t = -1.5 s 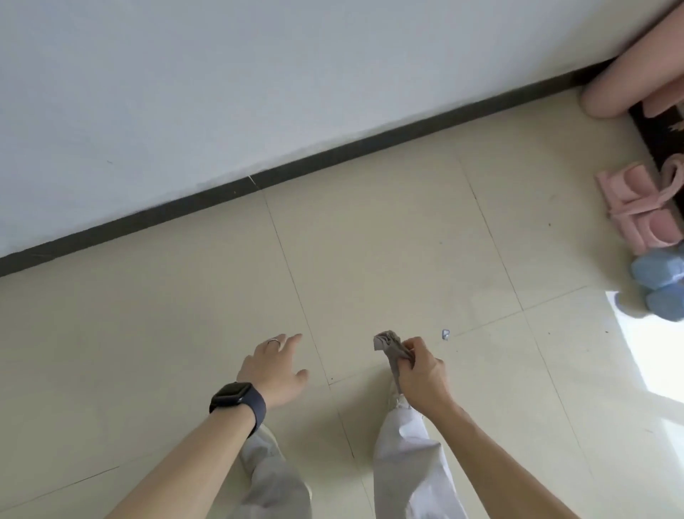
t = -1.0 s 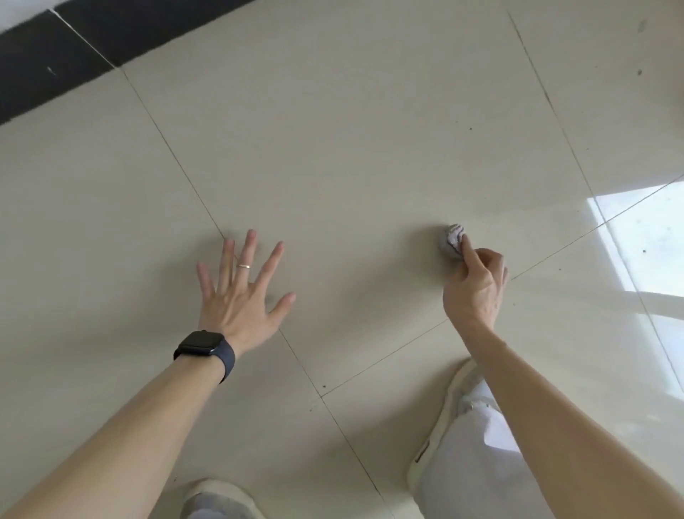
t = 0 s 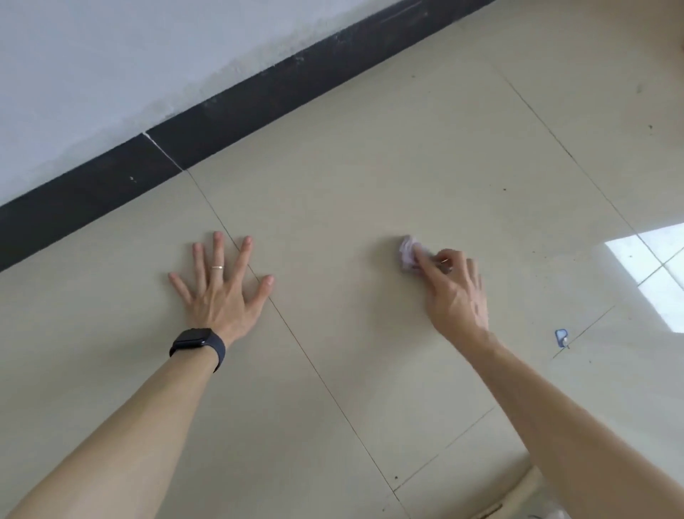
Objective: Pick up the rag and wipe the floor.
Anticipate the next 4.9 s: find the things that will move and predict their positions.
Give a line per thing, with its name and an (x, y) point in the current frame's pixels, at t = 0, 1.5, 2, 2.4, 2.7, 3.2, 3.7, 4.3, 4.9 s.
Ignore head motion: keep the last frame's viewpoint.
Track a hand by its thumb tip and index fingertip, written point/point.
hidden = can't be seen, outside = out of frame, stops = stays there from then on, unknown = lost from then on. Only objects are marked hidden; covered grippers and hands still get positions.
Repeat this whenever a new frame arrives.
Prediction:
small gray rag: (413, 255) (335, 119) (282, 150) (270, 175) (321, 115) (344, 184) (318, 250) (303, 192) (193, 234)
left hand: (266, 277)/(243, 240) (267, 281)/(245, 241) (267, 281)/(243, 239) (267, 281)/(244, 239) (266, 280)/(243, 241) (266, 279)/(242, 239) (264, 278)/(242, 239) (160, 295)/(131, 267) (159, 296)/(128, 267)
right hand: (436, 283)/(419, 249) (357, 140)/(341, 109) (313, 161)/(285, 144) (302, 193)/(277, 165) (352, 130)/(324, 109) (378, 198)/(347, 174) (352, 261)/(319, 239) (314, 221)/(308, 185) (228, 247)/(197, 221)

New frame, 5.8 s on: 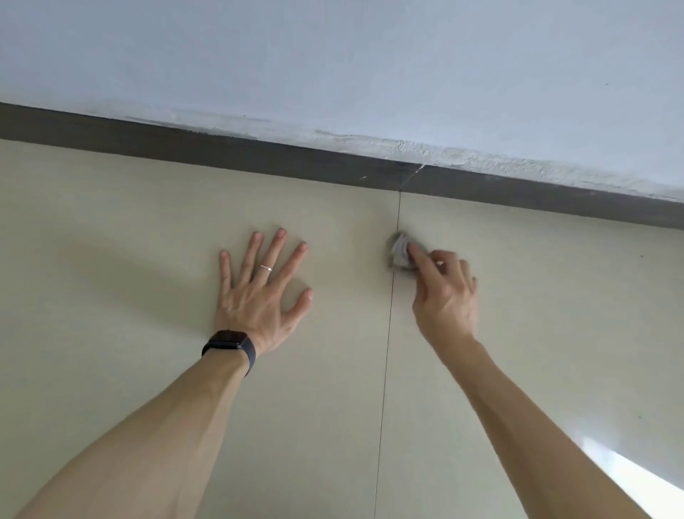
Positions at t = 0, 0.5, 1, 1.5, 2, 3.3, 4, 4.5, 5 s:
small gray rag: (403, 253) (420, 320) (490, 399) (500, 490) outside outside (339, 301) (402, 217) (340, 199)
left hand: (305, 290)/(298, 242) (306, 289)/(299, 244) (312, 306)/(314, 263) (345, 396)/(353, 351) (345, 399)/(351, 349) (232, 353)/(226, 306) (205, 314)/(188, 269) stops
right hand: (428, 281)/(415, 249) (448, 345)/(434, 313) (494, 445)/(500, 400) outside/(512, 495) outside outside/(276, 500) (363, 322)/(349, 289) (411, 241)/(414, 211) (358, 225)/(350, 192)

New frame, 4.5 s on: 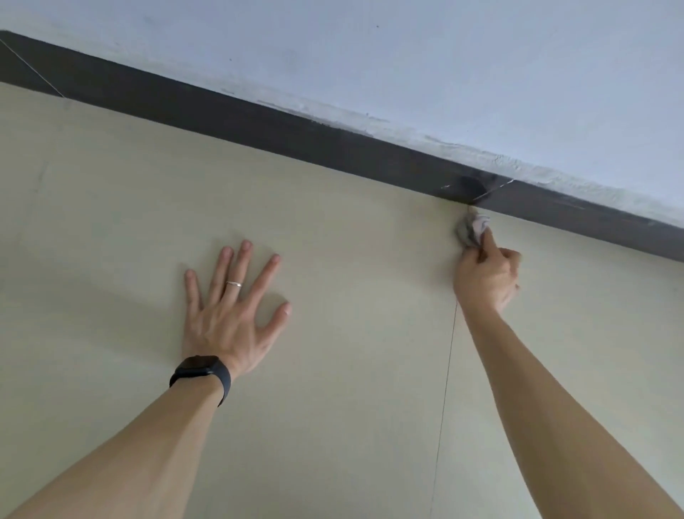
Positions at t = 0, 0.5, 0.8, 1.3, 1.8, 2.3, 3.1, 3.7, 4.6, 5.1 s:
small gray rag: (472, 229) (415, 206) (325, 376) (317, 287) (322, 181) (282, 459) (297, 449) outside (263, 434) (212, 372)
left hand: (282, 305)/(270, 257) (283, 306)/(270, 255) (284, 304)/(271, 253) (272, 299)/(269, 255) (271, 298)/(269, 255) (274, 302)/(270, 257) (267, 348)/(262, 303) (248, 482)/(252, 430) (132, 502)/(151, 423) (129, 316)/(138, 265)
right hand: (480, 252)/(483, 224) (432, 232)/(426, 201) (357, 379)/(328, 351) (344, 301)/(325, 276) (350, 191)/(333, 171) (326, 445)/(286, 434) (322, 466)/(308, 434) outside (298, 451)/(282, 417) (227, 406)/(225, 368)

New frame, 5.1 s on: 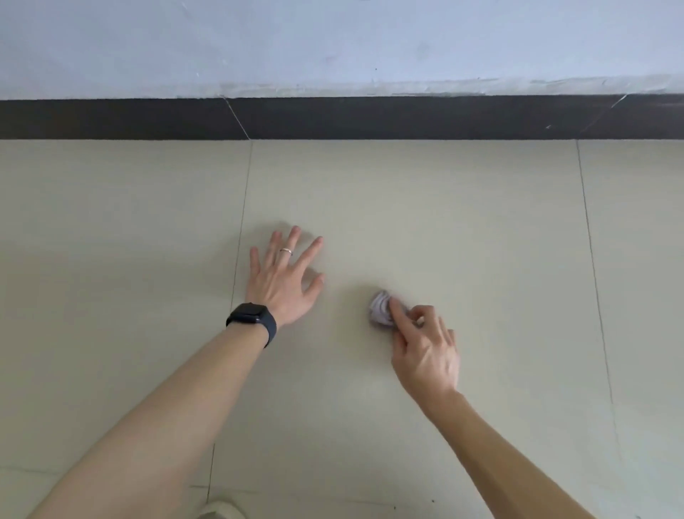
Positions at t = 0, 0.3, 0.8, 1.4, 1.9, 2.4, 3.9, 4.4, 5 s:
small gray rag: (385, 309) (408, 270) (412, 207) (388, 155) (344, 153) (303, 280) (347, 460) (361, 431) (237, 450)
left hand: (319, 274)/(317, 238) (291, 242)/(290, 206) (285, 234)/(281, 198) (285, 234)/(281, 197) (285, 233)/(282, 195) (285, 229)/(280, 193) (308, 344)/(309, 306) (307, 344)/(310, 308) (221, 363)/(218, 327)
right hand: (403, 334)/(394, 305) (426, 291)/(419, 263) (426, 235)/(423, 204) (394, 176)/(393, 148) (352, 166)/(355, 140) (331, 277)/(304, 262) (365, 493)/(364, 455) (371, 468)/(377, 429) (270, 449)/(243, 427)

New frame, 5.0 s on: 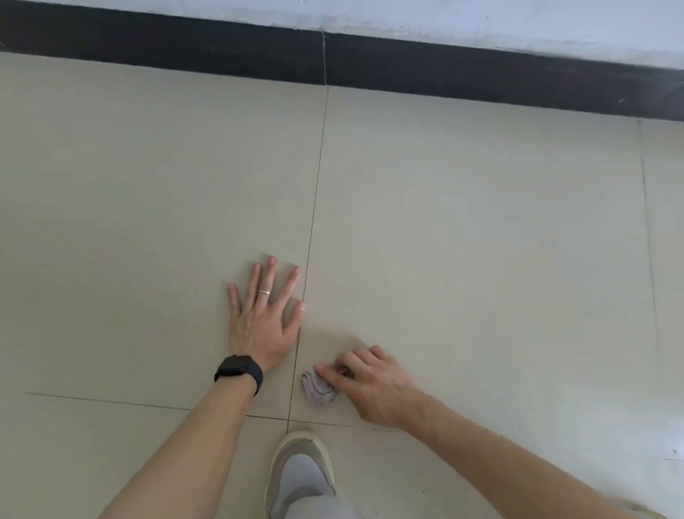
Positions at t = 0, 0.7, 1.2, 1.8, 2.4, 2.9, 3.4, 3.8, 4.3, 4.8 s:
small gray rag: (320, 385) (408, 183) (393, 130) (390, 92) (309, 233) (283, 333) (267, 374) (232, 386) (291, 231) (189, 395)
left hand: (299, 304)/(294, 270) (268, 207)/(257, 175) (266, 204)/(255, 171) (267, 206)/(256, 174) (268, 207)/(256, 173) (266, 205)/(256, 174) (229, 353)/(227, 319) (165, 346)/(182, 305) (153, 250)/(173, 221) (172, 272)/(178, 238)
right hand: (352, 385)/(324, 365) (420, 205)/(416, 179) (404, 146)/(403, 123) (390, 109)/(399, 103) (338, 226)/(315, 212) (315, 320)/(284, 310) (299, 363)/(268, 352) (268, 408)/(242, 380) (306, 242)/(298, 217) (233, 393)/(190, 379)

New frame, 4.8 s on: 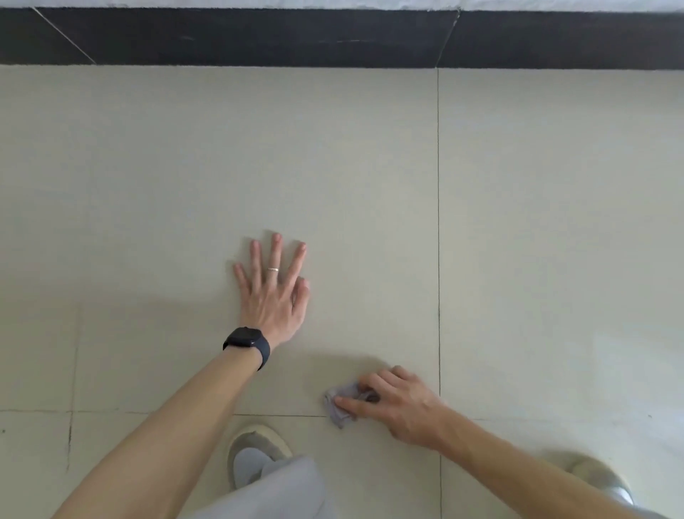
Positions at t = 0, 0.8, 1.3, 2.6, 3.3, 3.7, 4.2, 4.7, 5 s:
small gray rag: (345, 405) (426, 175) (417, 131) (290, 281) (347, 206) (256, 318) (218, 270) (205, 237) (201, 291)
left hand: (301, 285)/(300, 250) (256, 200)/(245, 165) (256, 202)/(243, 165) (258, 200)/(244, 161) (251, 232)/(240, 198) (221, 337)/(202, 303) (163, 355)/(155, 322) (132, 285)/(122, 254) (157, 208)/(143, 177)
right hand: (385, 398)/(343, 389) (427, 213)/(436, 166) (425, 153)/(428, 117) (316, 269)/(282, 263) (366, 229)/(353, 198) (284, 310)/(255, 298) (247, 275)/(224, 255) (229, 240)/(208, 219) (231, 286)/(203, 271)

